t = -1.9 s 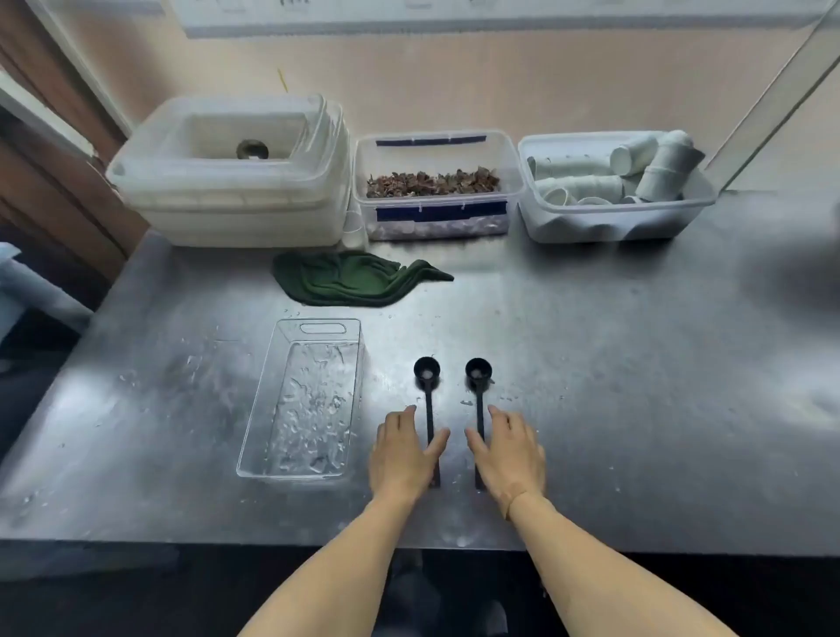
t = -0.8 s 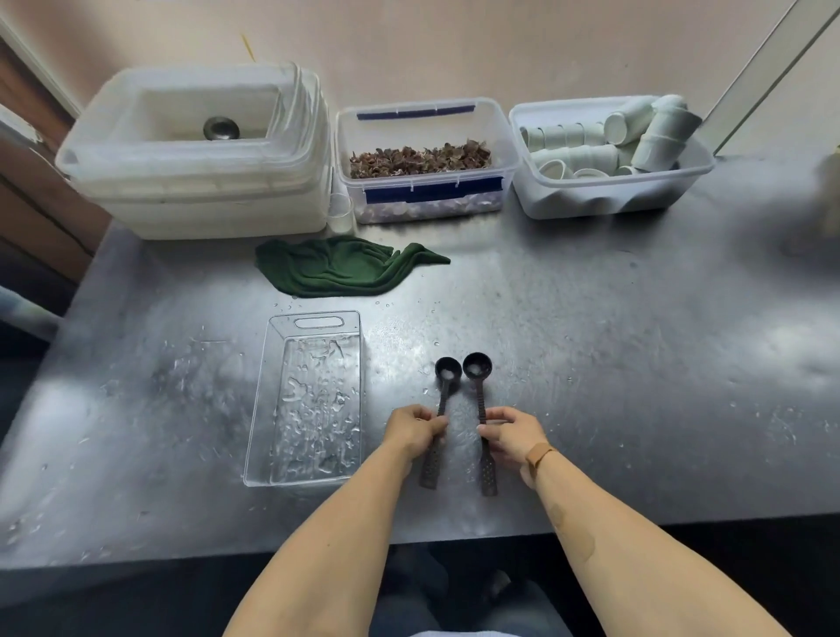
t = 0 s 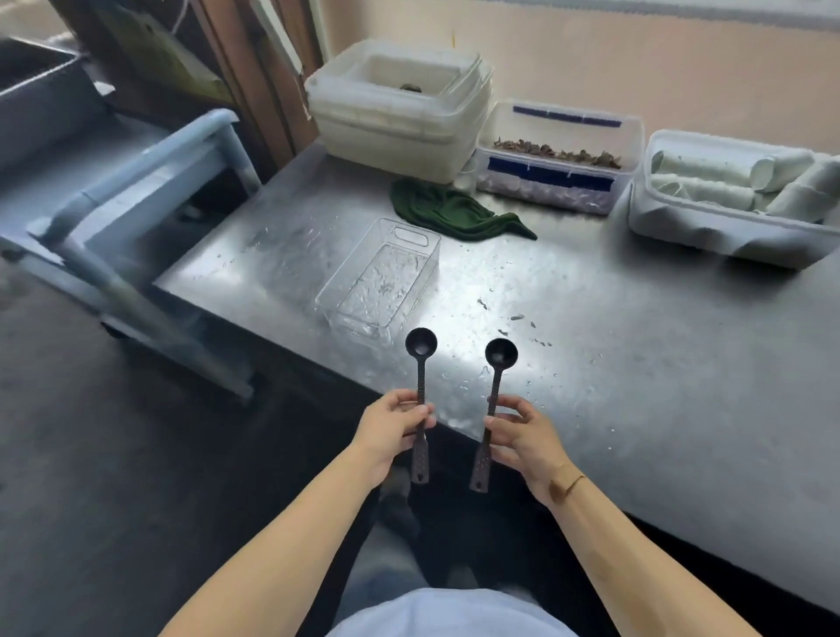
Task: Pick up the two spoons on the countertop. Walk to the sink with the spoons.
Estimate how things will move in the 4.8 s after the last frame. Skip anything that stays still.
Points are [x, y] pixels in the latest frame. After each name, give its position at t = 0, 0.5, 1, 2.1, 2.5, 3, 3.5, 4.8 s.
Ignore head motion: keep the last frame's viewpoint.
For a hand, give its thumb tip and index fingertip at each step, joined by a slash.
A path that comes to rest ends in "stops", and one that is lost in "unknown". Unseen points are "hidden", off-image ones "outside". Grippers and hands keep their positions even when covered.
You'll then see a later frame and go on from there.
dark long-handled measuring spoon: [421, 402] [305, 505] outside hidden hidden hidden hidden hidden
dark long-handled measuring spoon: [491, 411] [362, 471] outside hidden hidden hidden hidden hidden
left hand: [424, 413]/[423, 402] [311, 514]/[310, 496] outside unknown
right hand: [482, 421]/[484, 407] [357, 479]/[355, 463] outside outside unknown

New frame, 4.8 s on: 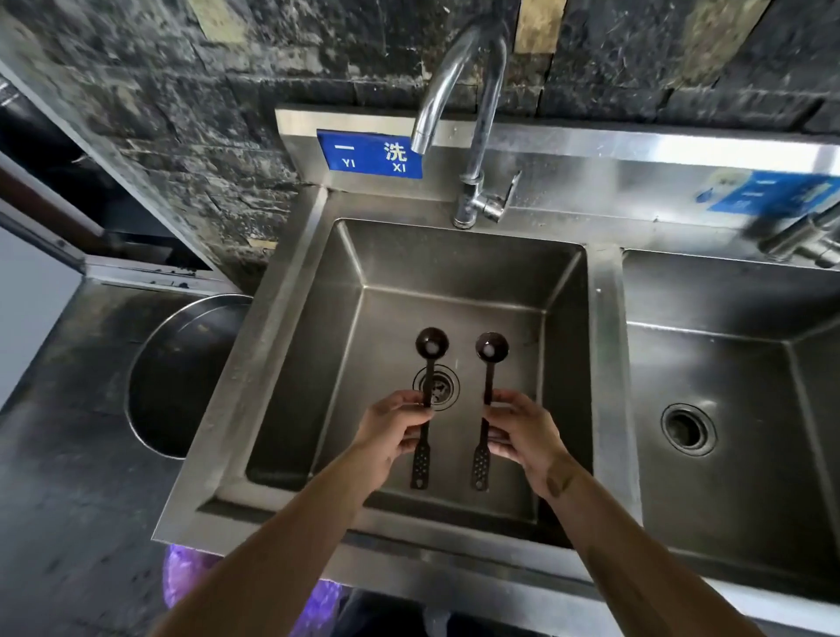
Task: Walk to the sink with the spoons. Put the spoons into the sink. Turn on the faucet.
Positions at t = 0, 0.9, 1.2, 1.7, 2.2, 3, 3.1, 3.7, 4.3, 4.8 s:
dark long-handled measuring spoon: [427, 405] [396, 425] [400, 433] stops
dark long-handled measuring spoon: [487, 407] [459, 445] stops
chrome faucet lever handle: [511, 190] [511, 190] [511, 190] [511, 190] [511, 190] [518, 185] [516, 186] [525, 187] stops
left hand: [433, 417]/[432, 404] [396, 434]/[398, 422] [397, 444]/[398, 433] [399, 447]/[399, 436] [410, 370]/[410, 362] [481, 198]/[472, 168] [482, 198]/[475, 170] [484, 199]/[477, 179] stops
right hand: [484, 408]/[480, 398] [461, 452]/[460, 443] [459, 457]/[457, 449] [457, 450]/[456, 451] [481, 373]/[478, 374] [498, 181]/[505, 185] [495, 184]/[494, 194] [504, 200]/[507, 204] [509, 201]/[498, 206] [506, 201]/[507, 203]

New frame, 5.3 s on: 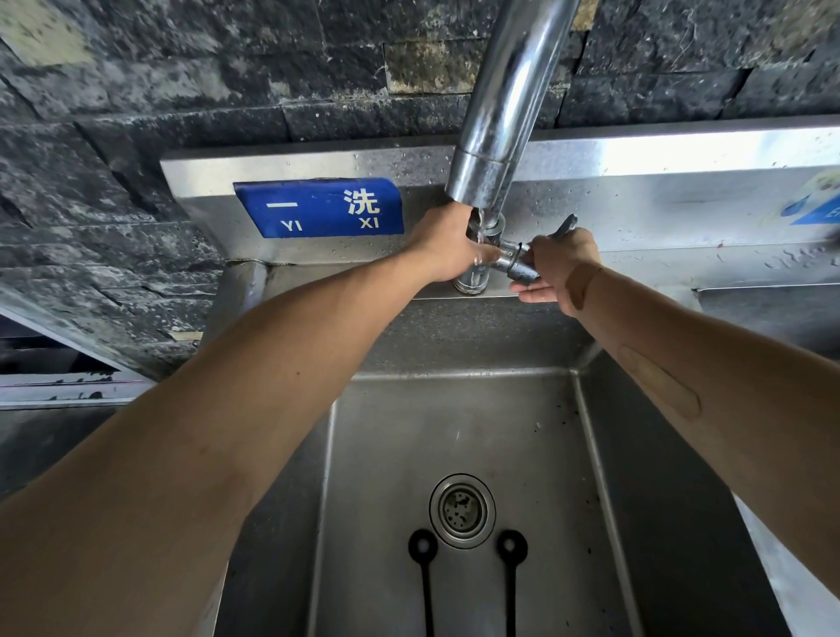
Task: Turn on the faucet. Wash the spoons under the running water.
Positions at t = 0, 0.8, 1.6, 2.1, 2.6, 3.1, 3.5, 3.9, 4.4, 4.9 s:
dark long-handled measuring spoon: [428, 602] [428, 602] [428, 602] [428, 602] [428, 602] [432, 614] [426, 585] [404, 597] [383, 579] [384, 468]
left hand: [503, 257]/[485, 226] [500, 257]/[485, 230] [485, 273]/[470, 230] [367, 479]/[372, 479] [410, 601]/[420, 610] [429, 608]/[427, 603] [431, 607]/[441, 595] [411, 614]/[422, 620] [378, 604]/[396, 599] [356, 460]/[397, 471]
right hand: [527, 250]/[529, 250] [529, 251]/[530, 252] [527, 239]/[521, 257] [482, 462]/[484, 457] [443, 594]/[438, 588] [429, 589]/[427, 567] [427, 559]/[433, 506] [410, 564]/[409, 514] [398, 514]/[386, 485] [398, 404]/[378, 380]

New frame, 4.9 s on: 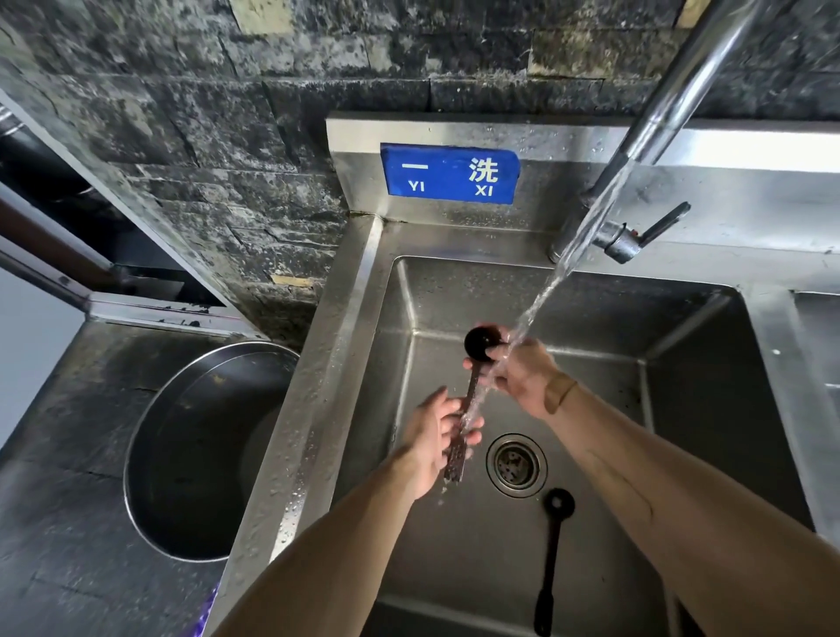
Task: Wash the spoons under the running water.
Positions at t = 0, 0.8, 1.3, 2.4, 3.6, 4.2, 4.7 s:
dark long-handled measuring spoon: [469, 402] [450, 488] [452, 498] [467, 433] [485, 552] stops
left hand: [448, 389]/[479, 406] [436, 485]/[462, 497] [447, 505]/[458, 516] [441, 435]/[468, 444] [487, 531]/[491, 526] [501, 521]/[497, 527] [563, 562]/[554, 549]
right hand: [490, 349]/[474, 327] [473, 435]/[458, 411] [472, 410]/[448, 420] [488, 348]/[458, 353] [509, 517]/[496, 492] [552, 519]/[541, 508] [551, 542]/[564, 508]

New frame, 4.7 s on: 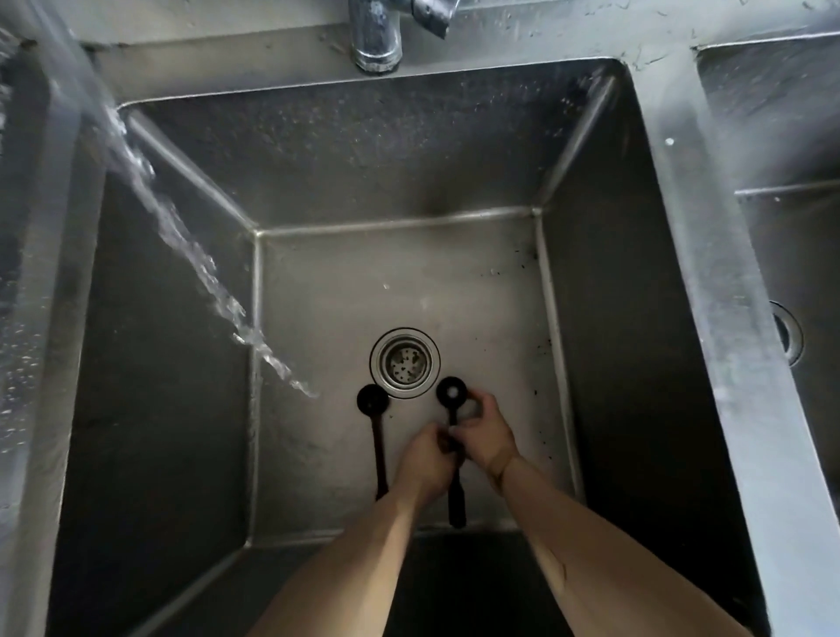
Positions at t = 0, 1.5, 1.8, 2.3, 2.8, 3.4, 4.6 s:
dark long-handled measuring spoon: [454, 449] [263, 422] [240, 337] [236, 260] [256, 386] [267, 443] [249, 395]
left hand: [462, 453]/[454, 441] [259, 418]/[309, 439] [230, 348]/[298, 367] [215, 293]/[278, 305] [266, 410]/[299, 408] [286, 470]/[305, 464] [266, 423]/[276, 403]
right hand: [448, 436]/[464, 395] [278, 281]/[234, 317] [260, 182]/[203, 222] [242, 131]/[212, 134] [260, 274]/[238, 271] [290, 338]/[272, 340] [265, 288]/[237, 285]

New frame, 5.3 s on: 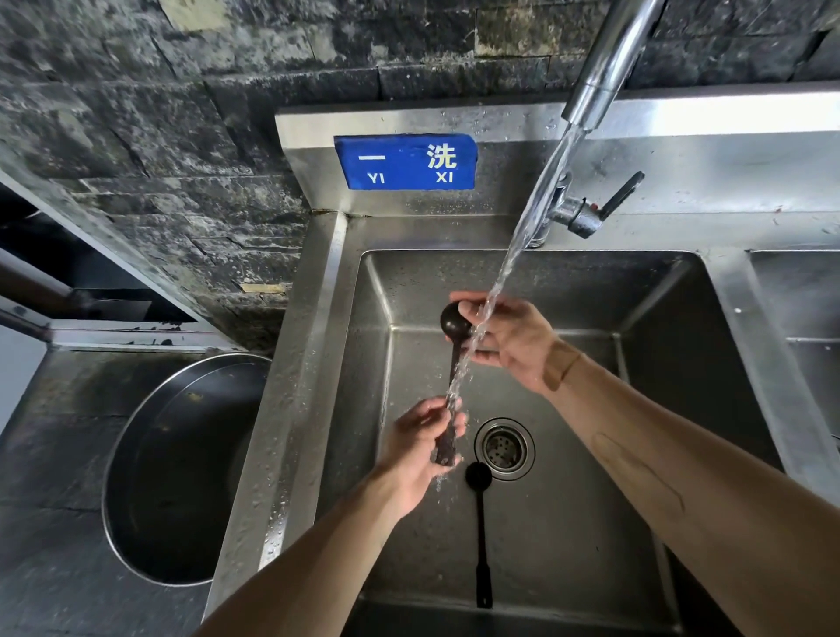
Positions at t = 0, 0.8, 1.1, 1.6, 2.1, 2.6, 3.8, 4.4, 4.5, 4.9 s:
dark long-handled measuring spoon: [480, 532] [480, 532] [480, 532] [480, 532] [491, 527] [495, 533] [431, 495] [437, 343] [438, 335] [445, 419]
dark long-handled measuring spoon: [453, 382] [447, 485] [453, 491] [526, 497] [548, 525] [537, 538] [448, 492] [452, 339] [454, 331] [458, 416]
left hand: [452, 418]/[460, 408] [445, 513]/[451, 504] [454, 519]/[457, 495] [523, 526]/[524, 513] [504, 512]/[493, 511] [503, 528]/[498, 523] [431, 471]/[438, 471] [436, 335]/[441, 325] [438, 327]/[442, 316] [446, 405]/[452, 393]
right hand: [461, 315]/[451, 306] [459, 415]/[449, 406] [450, 443]/[457, 409] [517, 480]/[522, 474] [546, 514]/[546, 504] [539, 529]/[532, 514] [449, 473]/[443, 449] [456, 324]/[452, 311] [455, 318]/[455, 304] [461, 398]/[463, 376]

